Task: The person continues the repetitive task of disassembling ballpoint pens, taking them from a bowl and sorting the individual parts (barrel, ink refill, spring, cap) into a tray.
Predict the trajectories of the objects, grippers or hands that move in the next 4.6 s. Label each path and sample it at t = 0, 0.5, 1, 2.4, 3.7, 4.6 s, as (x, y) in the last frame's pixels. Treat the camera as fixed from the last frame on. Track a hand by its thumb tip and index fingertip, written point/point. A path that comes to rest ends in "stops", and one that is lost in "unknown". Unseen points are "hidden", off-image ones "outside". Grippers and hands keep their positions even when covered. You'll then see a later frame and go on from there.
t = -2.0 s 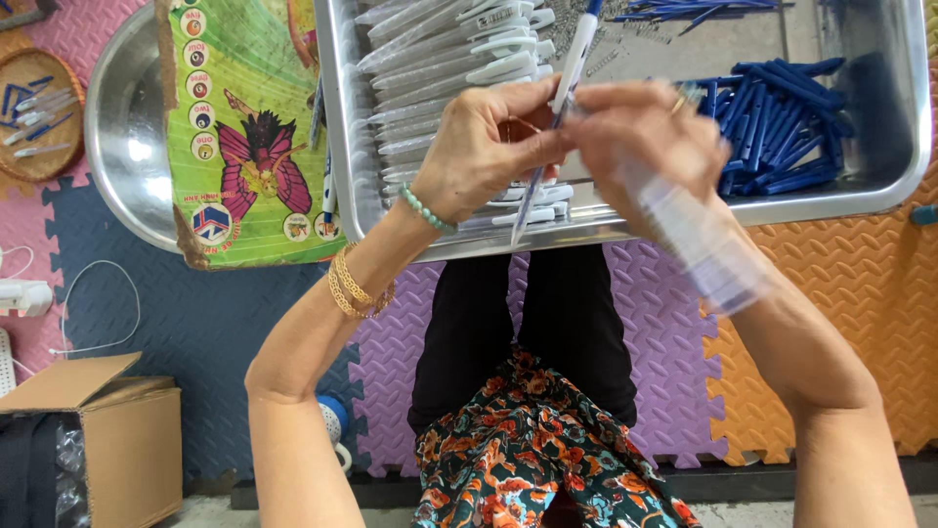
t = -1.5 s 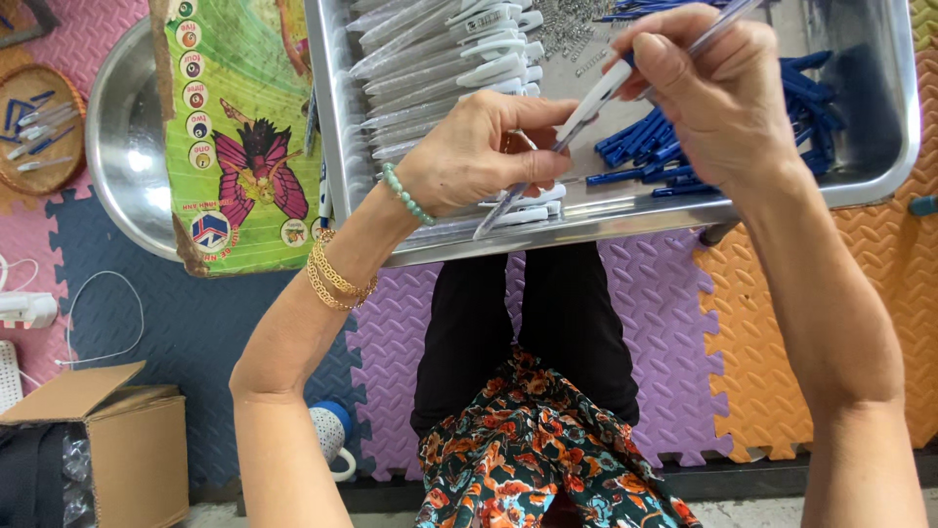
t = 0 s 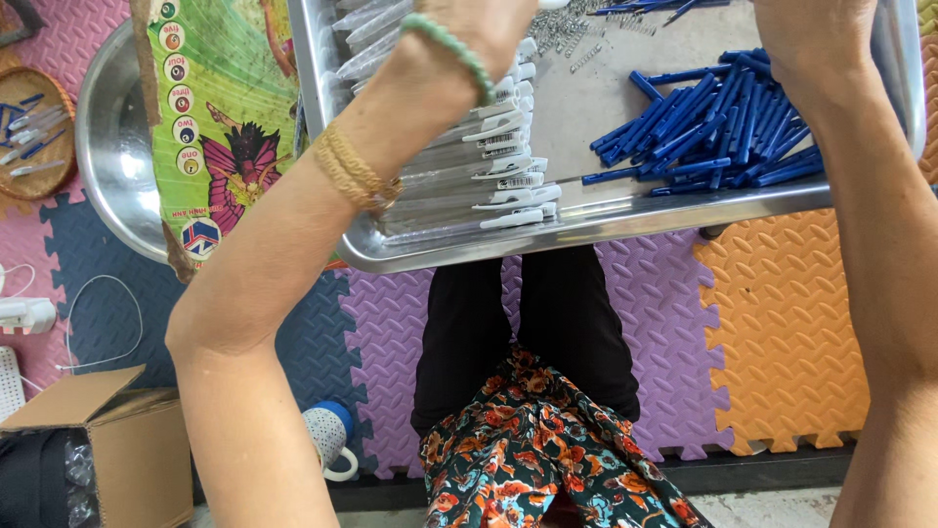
clear pen with blue end, used as a tool: hidden hidden hidden (719, 44) (727, 101) (847, 1)
ballpoint pen with white clip: hidden hidden hidden (400, 95) (513, 129) (557, 187)
blue pen plunger: hidden hidden hidden hidden (543, 15) (660, 58)

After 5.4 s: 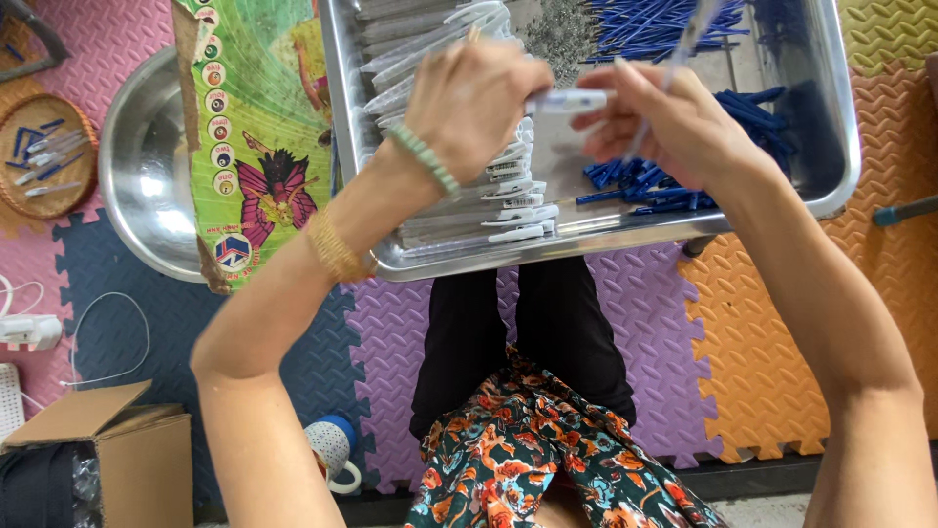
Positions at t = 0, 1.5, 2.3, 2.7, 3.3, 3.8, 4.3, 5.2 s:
clear pen with blue end, used as a tool: (676, 66) hidden (761, 97) (640, 126) (730, 119) (691, 165) (685, 171) hidden
ballpoint pen with white clip: hidden hidden (306, 133) (450, 118) (527, 171) (533, 172) (536, 173) (539, 218)
blue pen plunger: hidden hidden hidden hidden (564, 89) (559, 90) (556, 85) (705, 52)
left hand: (526, 86)/(527, 98) (415, 88)/(417, 65) (310, 126)/(308, 94) (456, 126)/(430, 100) (526, 191)/(548, 166) (537, 190)/(554, 149) (542, 186)/(551, 145) (545, 232)/(573, 159)

